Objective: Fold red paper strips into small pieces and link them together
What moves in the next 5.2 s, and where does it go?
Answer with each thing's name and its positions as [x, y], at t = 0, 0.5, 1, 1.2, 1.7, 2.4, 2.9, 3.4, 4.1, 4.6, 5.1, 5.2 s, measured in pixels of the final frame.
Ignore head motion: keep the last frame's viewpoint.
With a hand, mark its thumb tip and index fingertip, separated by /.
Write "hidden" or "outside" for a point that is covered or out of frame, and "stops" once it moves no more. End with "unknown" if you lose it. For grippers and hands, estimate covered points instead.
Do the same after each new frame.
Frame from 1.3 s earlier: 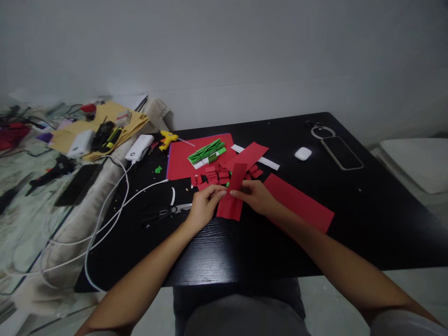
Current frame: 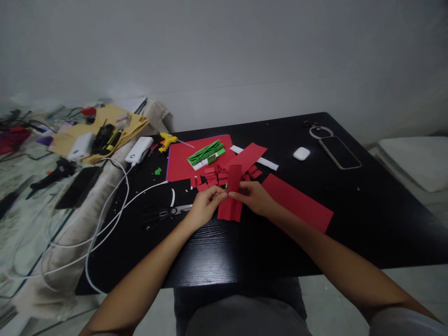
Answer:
creased red paper strip: [232, 193] [225, 188] [225, 188] [224, 188] [226, 189] [229, 189] [231, 190] [228, 193] [230, 191] [220, 192] stops
left hand: [227, 195]/[227, 198] [222, 189]/[220, 195] [223, 189]/[220, 195] [222, 187]/[219, 195] [224, 189]/[221, 195] [225, 189]/[225, 196] [228, 196]/[228, 194] [223, 194]/[222, 200] [224, 191]/[222, 195] [224, 189]/[223, 188] stops

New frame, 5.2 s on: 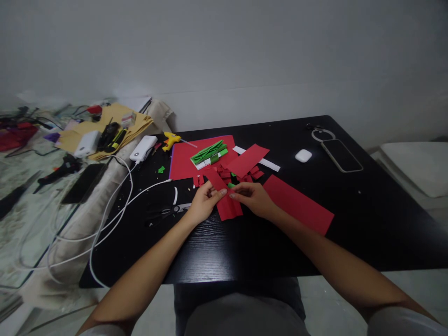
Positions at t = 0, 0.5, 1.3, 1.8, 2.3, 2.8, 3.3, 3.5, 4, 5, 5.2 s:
left hand: [229, 190]/[227, 188] [229, 191]/[226, 190] [227, 189]/[217, 183] [227, 191]/[219, 185] [226, 190]/[223, 187] [230, 195]/[224, 190] [225, 191]/[226, 189] [225, 192]/[226, 189] [227, 195]/[229, 193] stops

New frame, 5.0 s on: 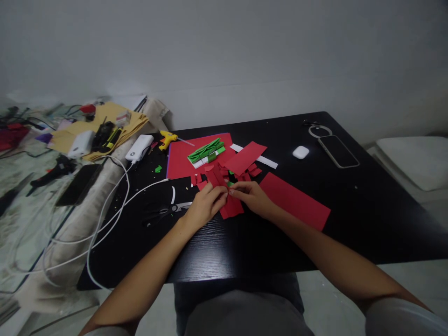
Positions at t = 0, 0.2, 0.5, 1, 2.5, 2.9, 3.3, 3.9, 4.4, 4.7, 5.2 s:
left hand: [225, 197]/[229, 192] [225, 196]/[228, 192] [225, 197]/[228, 193] [224, 189]/[212, 190] [229, 190]/[226, 193] [229, 189]/[226, 189] [225, 187]/[220, 186] [227, 195]/[223, 192] [228, 191]/[229, 186] stops
right hand: [229, 192]/[227, 193] [230, 190]/[227, 192] [229, 188]/[227, 193] [230, 188]/[227, 191] [232, 189]/[227, 185] [231, 188]/[227, 187] [233, 188]/[235, 185] [230, 189]/[230, 189] stops

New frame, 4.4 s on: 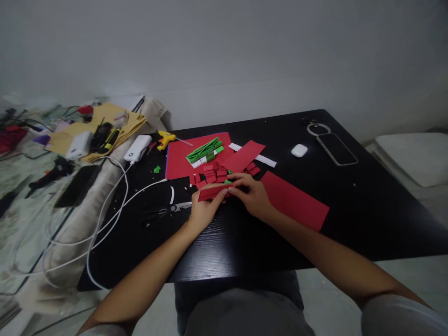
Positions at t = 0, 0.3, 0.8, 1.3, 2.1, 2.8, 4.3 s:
left hand: [227, 190]/[228, 186] [226, 189]/[228, 186] [225, 188]/[225, 187] [224, 188]/[224, 187] [228, 191]/[226, 193] [226, 192]/[225, 193] [228, 193]/[219, 196]

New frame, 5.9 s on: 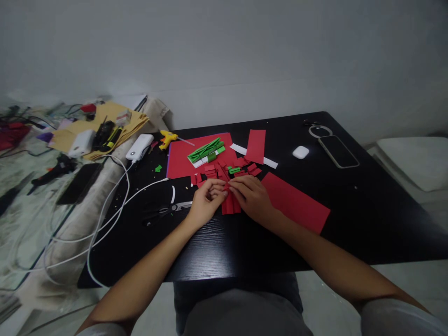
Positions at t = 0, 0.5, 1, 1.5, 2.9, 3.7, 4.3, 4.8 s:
left hand: [229, 193]/[225, 185] [225, 190]/[224, 184] [227, 193]/[227, 186] [228, 190]/[226, 187] [222, 186]/[218, 181] [224, 188]/[221, 183] stops

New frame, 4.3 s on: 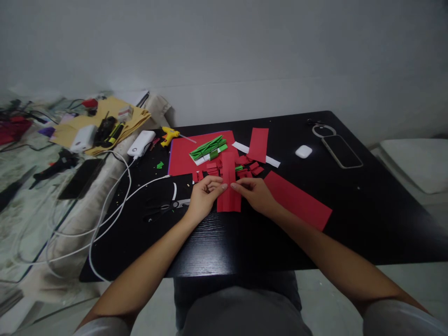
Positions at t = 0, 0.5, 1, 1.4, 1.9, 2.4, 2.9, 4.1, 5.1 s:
creased red paper strip: [229, 184] [226, 184] [225, 185] [225, 187] [224, 188] [225, 189] stops
left hand: [229, 187]/[224, 182] [227, 186]/[222, 182] [228, 186]/[222, 182] [229, 188]/[223, 183] [227, 186]/[225, 192] [229, 188]/[228, 194] [231, 192]/[226, 197] [231, 193]/[229, 192] [230, 195]/[228, 184]
right hand: [231, 185]/[230, 190] [229, 192]/[230, 188] [229, 191]/[228, 187] [231, 189]/[231, 192] [230, 192]/[231, 191] stops

